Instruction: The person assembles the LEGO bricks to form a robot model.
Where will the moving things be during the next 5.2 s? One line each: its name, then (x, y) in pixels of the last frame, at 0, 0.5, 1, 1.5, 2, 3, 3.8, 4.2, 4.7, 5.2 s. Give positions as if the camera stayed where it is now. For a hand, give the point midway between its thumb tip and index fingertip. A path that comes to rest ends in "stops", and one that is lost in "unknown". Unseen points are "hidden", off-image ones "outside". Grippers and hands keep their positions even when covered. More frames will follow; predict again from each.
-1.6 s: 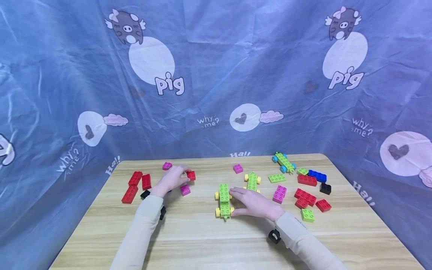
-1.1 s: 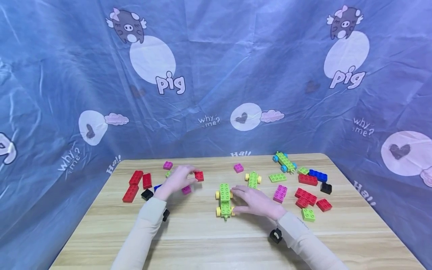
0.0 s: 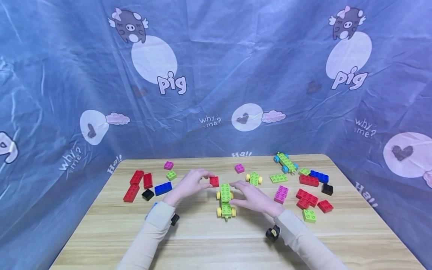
small red square brick: (214, 181) (219, 183) (221, 185) (222, 185) stops
left hand: (217, 182) (222, 184) (225, 186) (226, 187) (227, 187) stops

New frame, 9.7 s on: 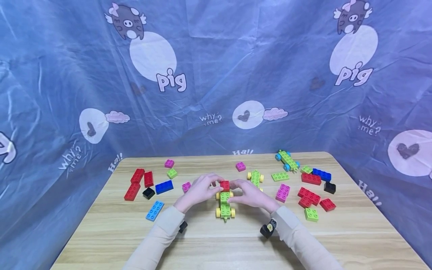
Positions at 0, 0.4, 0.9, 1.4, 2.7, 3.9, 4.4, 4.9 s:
small red square brick: (225, 185) (225, 185) (225, 185) (225, 185) (219, 180) (218, 179) (217, 174) (217, 169)
green yellow-wheeled base with stacked green brick: (225, 204) (225, 204) (225, 204) (224, 204) (217, 198) (216, 196) (216, 192) (216, 186)
flat green yellow-wheeled base: (255, 179) (255, 179) (255, 179) (255, 179) (254, 185) (254, 189) (253, 194) (252, 200)
left hand: (228, 187) (228, 187) (229, 187) (228, 186) (221, 179) (220, 184) (220, 181) (219, 175)
right hand: (231, 194) (231, 194) (231, 194) (233, 194) (256, 190) (259, 190) (258, 195) (257, 201)

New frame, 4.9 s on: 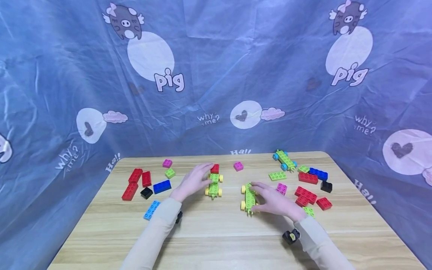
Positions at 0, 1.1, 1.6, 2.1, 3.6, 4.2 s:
flat green yellow-wheeled base: (250, 199) (248, 205) (249, 205) (245, 205) (241, 204) (238, 204)
left hand: (217, 174) (217, 167) (230, 181) (239, 195) (234, 209) (234, 214)
right hand: (254, 200) (254, 205) (255, 206) (252, 209) (257, 203) (250, 203)

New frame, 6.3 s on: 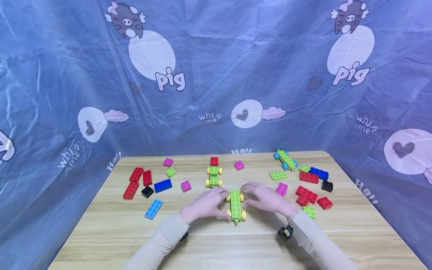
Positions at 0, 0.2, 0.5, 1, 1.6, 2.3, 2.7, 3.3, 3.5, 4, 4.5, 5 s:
small pink square brick: (239, 165) (239, 165) (239, 165) (239, 166) (243, 171) (247, 177) (248, 179) (248, 182) (248, 183) (248, 186) (246, 189) (242, 191)
right hand: (247, 197) (248, 184) (249, 172) (246, 171) (248, 177) (252, 180) (253, 182) (255, 184) (254, 185) (255, 188) (252, 190) (249, 193)

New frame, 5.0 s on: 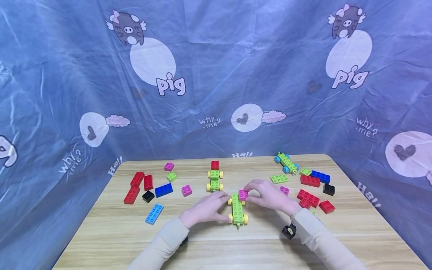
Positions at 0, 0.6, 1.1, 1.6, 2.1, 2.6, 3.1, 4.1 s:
right hand: (249, 197) (246, 200) (245, 201) (243, 203) stops

